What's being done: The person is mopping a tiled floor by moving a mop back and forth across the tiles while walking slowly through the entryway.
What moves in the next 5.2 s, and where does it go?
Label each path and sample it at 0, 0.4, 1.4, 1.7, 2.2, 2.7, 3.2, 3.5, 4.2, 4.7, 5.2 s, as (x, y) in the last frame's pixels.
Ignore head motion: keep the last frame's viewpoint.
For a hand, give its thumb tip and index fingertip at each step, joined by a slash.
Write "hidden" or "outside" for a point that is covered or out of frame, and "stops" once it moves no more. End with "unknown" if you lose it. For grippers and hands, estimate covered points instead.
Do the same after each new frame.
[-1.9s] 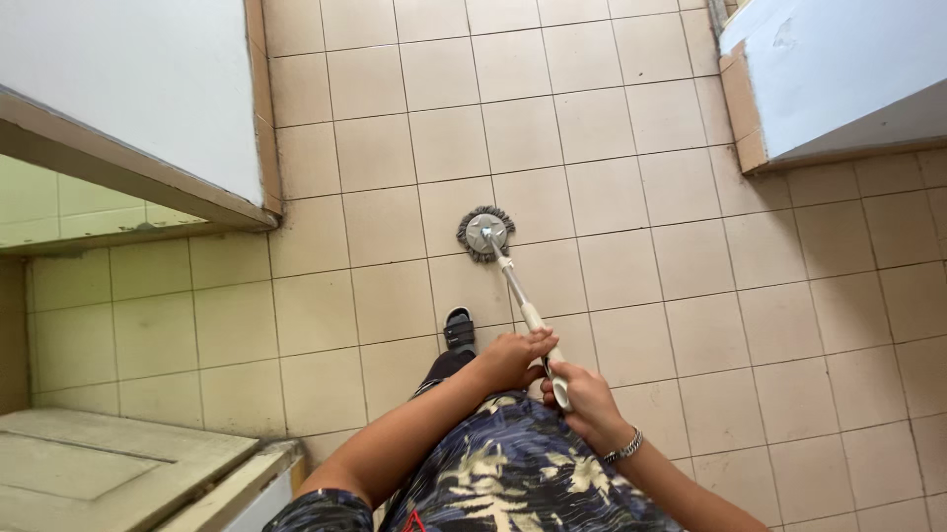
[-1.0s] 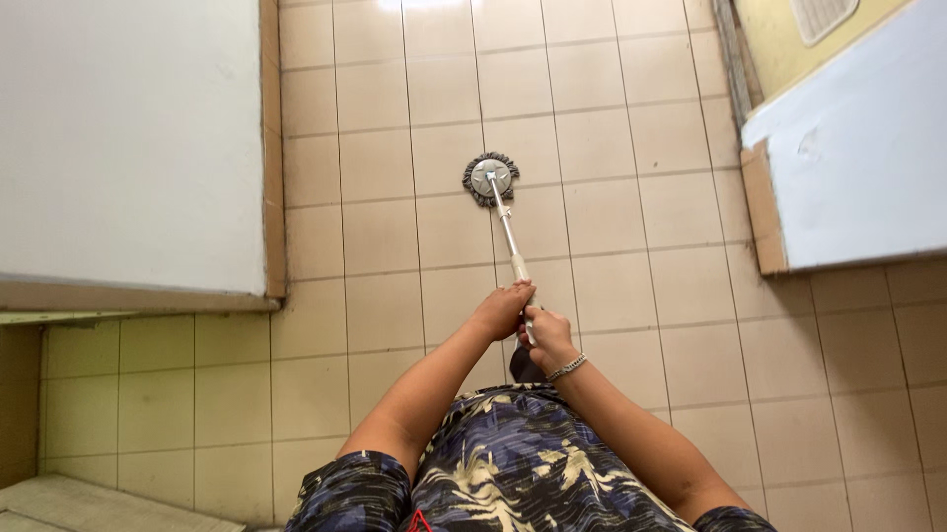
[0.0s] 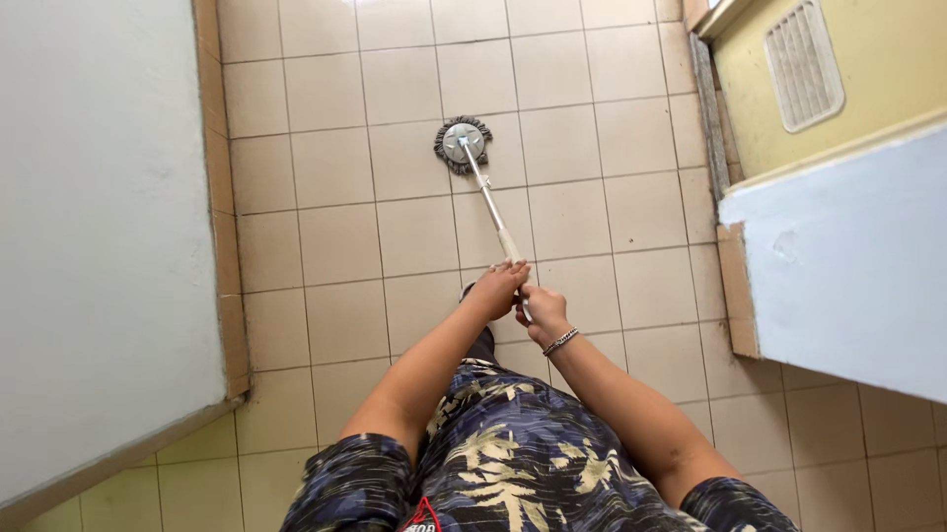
round gray mop with white handle: (485, 186) (512, 193) (584, 10) outside outside outside outside outside outside outside outside
left hand: (515, 300)/(527, 270) (568, 308)/(587, 286) (646, 109)/(661, 91) (584, 19)/outside outside outside outside outside outside outside outside
right hand: (523, 289)/(522, 294) (587, 298)/(579, 306) (665, 91)/(661, 100) outside outside outside outside outside outside outside outside

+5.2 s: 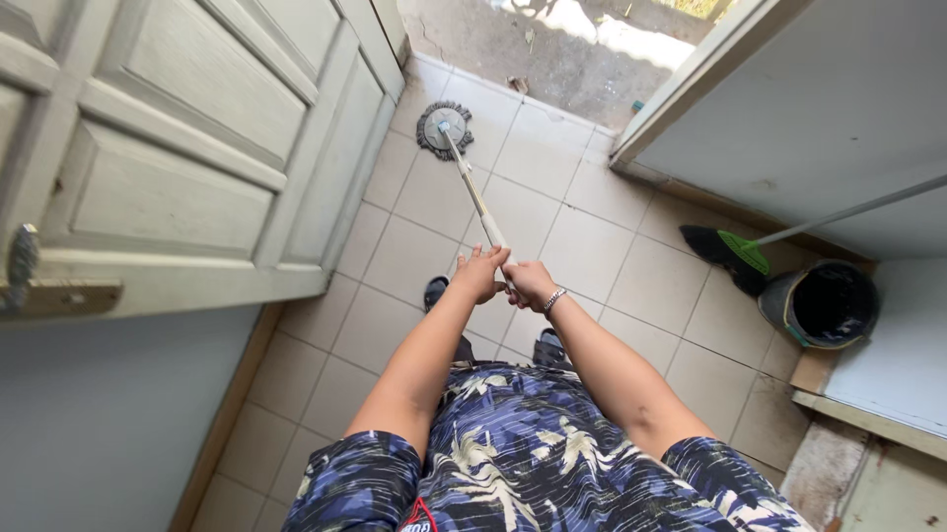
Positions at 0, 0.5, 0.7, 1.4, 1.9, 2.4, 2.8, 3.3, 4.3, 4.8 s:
round gray mop with white handle: (466, 173) (408, 168) (393, 117) (447, 168) (497, 189) (537, 170) (558, 253) (575, 192) (498, 233) (430, 174)
left hand: (501, 288)/(505, 252) (446, 253)/(454, 230) (409, 213)/(424, 186) (476, 280)/(496, 251) (519, 322)/(542, 289) (505, 294)/(536, 259) (539, 371)/(576, 333) (536, 305)/(574, 287) (524, 353)/(533, 336) (444, 293)/(454, 268)
right hand: (504, 270)/(507, 280) (455, 246)/(448, 258) (418, 197)/(413, 207) (486, 263)/(476, 274) (541, 306)/(531, 316) (527, 273)/(518, 279) (578, 351)/(564, 358) (566, 303)/(558, 311) (538, 350)/(532, 368) (449, 273)/(445, 293)

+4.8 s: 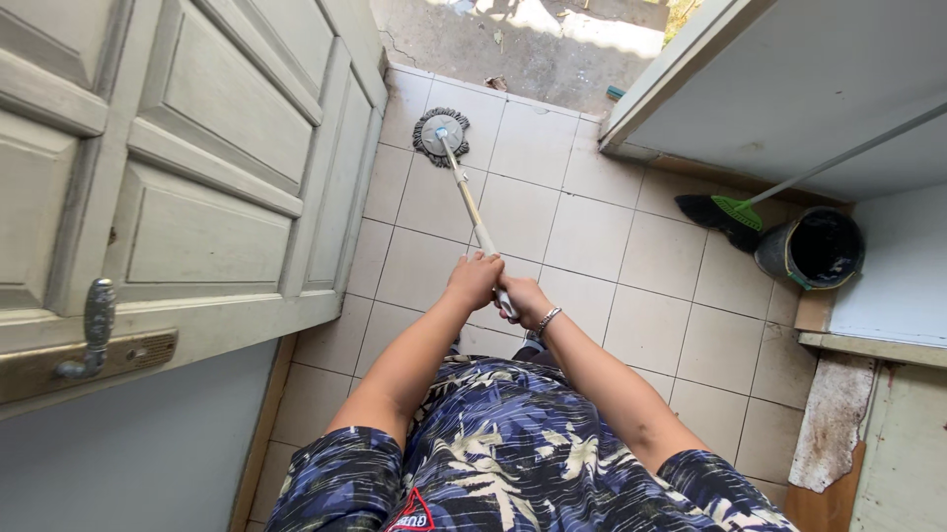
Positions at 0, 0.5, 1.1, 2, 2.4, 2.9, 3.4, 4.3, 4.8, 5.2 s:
round gray mop with white handle: (462, 179) (421, 215) (391, 236) (506, 263) (543, 221) (614, 260) (651, 309) (623, 338) (640, 258) (681, 362)
left hand: (490, 295)/(495, 268) (480, 309)/(479, 296) (459, 334)/(459, 316) (539, 381)/(557, 355) (548, 360)/(572, 328) (580, 378)/(629, 354) (633, 440)/(673, 429) (605, 465)/(637, 466) (596, 386)/(638, 353) (672, 497)/(705, 483)
right hand: (497, 273)/(496, 293) (484, 300)/(477, 318) (459, 326)/(457, 342) (559, 374)/(545, 383) (570, 346)/(560, 354) (621, 375)/(607, 379) (697, 456)/(676, 460) (643, 491)/(624, 488) (632, 373)/(620, 376) (711, 515)/(694, 508)

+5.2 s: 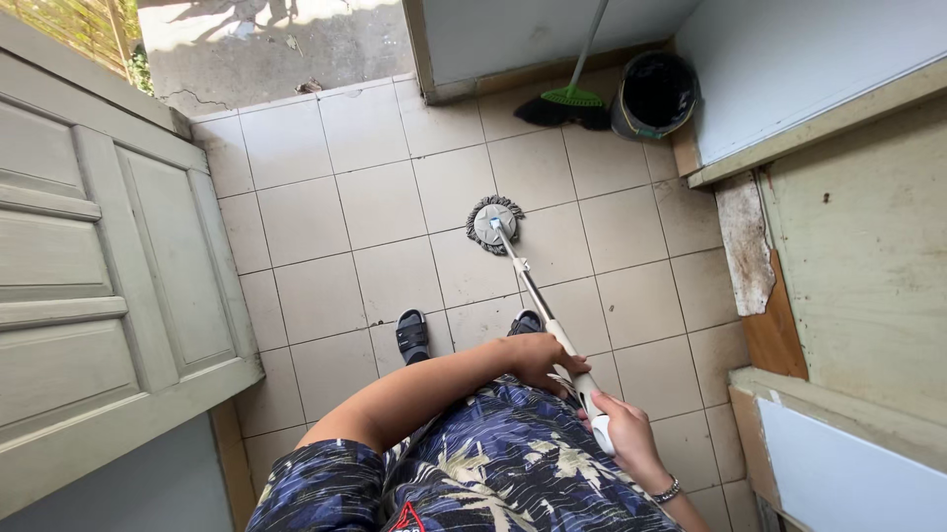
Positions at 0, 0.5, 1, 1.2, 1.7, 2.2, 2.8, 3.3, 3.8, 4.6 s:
round gray mop with white handle: (522, 267) (507, 178) (524, 242) (501, 195) (516, 260) (504, 201) (574, 263) (603, 234) (594, 214) (605, 262)
left hand: (557, 393)/(586, 365) (530, 309)/(546, 265) (572, 351)/(576, 332) (536, 297)/(545, 274) (569, 377)/(584, 353) (542, 319)/(555, 278) (625, 367)/(639, 352) (656, 358)/(674, 324) (621, 331)/(637, 306) (636, 379)/(655, 354)
right hand: (597, 391)/(585, 393) (550, 284)/(546, 295) (587, 348)/(585, 358) (545, 301)/(544, 309) (577, 391)/(592, 361) (548, 322)/(558, 291) (641, 387)/(648, 357) (673, 364)/(682, 331) (641, 350)/(650, 316) (656, 395)/(668, 365)

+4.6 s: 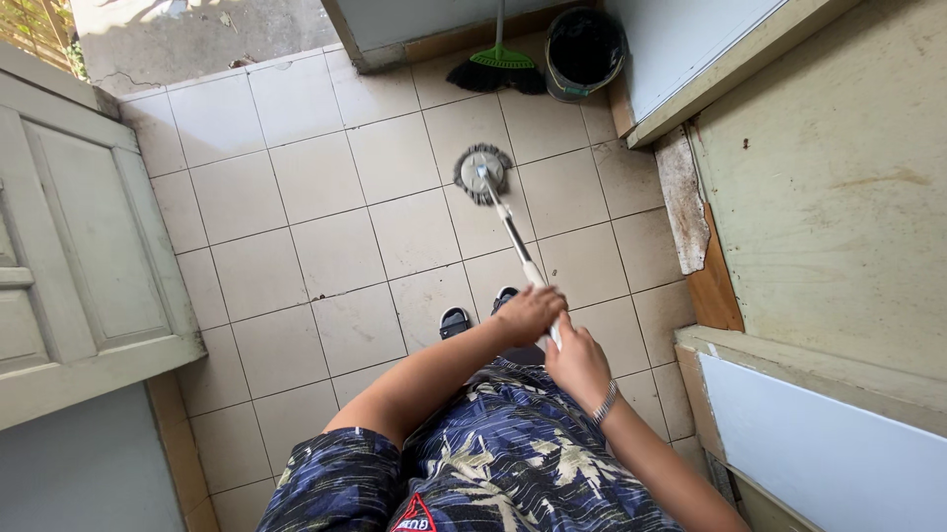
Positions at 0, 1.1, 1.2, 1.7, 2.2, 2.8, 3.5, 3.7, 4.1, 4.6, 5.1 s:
round gray mop with white handle: (505, 213) (528, 180) (542, 182) (610, 247) (606, 223) (603, 210) (549, 265) (499, 234) (497, 341) (432, 280) (464, 371)
left hand: (542, 330)/(561, 305) (552, 298)/(566, 262) (568, 303)/(586, 266) (661, 336)/(674, 321) (657, 338)/(668, 306) (638, 334)/(655, 304) (616, 365)/(621, 329) (551, 338)/(558, 306) (575, 446)/(577, 418) (503, 363)/(507, 337) (572, 443)/(565, 417)
right hand: (549, 341)/(564, 312) (560, 303)/(570, 271) (588, 305)/(594, 275) (683, 358)/(682, 328) (674, 349)/(675, 317) (647, 344)/(654, 306) (632, 381)/(629, 343) (562, 361)/(556, 323) (596, 475)/(589, 436) (510, 395)/(502, 369) (584, 466)/(564, 431)

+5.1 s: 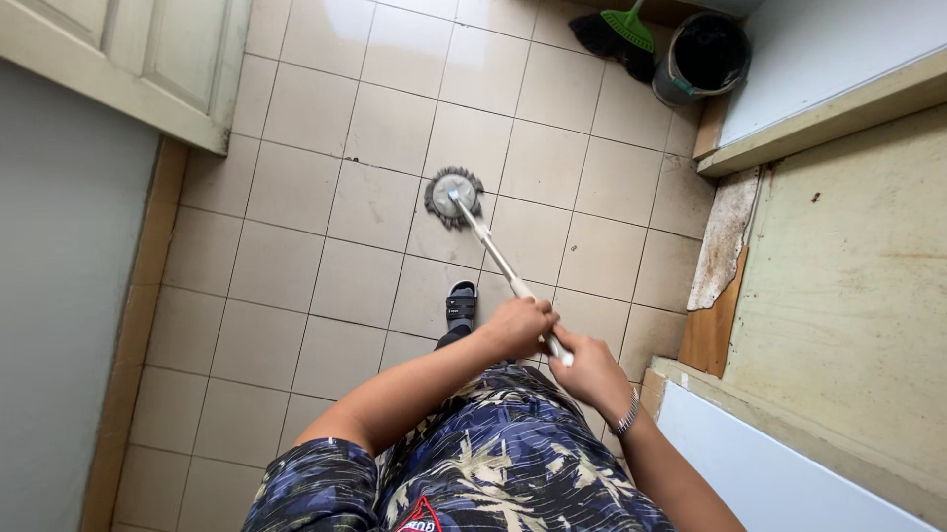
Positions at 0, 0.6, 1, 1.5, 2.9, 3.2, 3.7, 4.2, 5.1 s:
round gray mop with white handle: (482, 233) (479, 262) (425, 232) (364, 263) (281, 246) (260, 284) (173, 240) (301, 272) (402, 282)
left hand: (545, 352)/(549, 326) (546, 386)/(547, 359) (495, 335)/(501, 300) (455, 372)/(454, 353) (378, 328)/(375, 299) (375, 357)/(368, 326) (295, 322)/(288, 284) (376, 391)/(383, 367) (446, 399)/(458, 389)
right hand: (555, 361)/(549, 327) (563, 402)/(557, 378) (500, 340)/(495, 311) (448, 393)/(444, 362) (373, 346)/(358, 314) (371, 377)/(363, 345) (268, 331)/(258, 303) (367, 411)/(392, 387) (451, 426)/(473, 398)

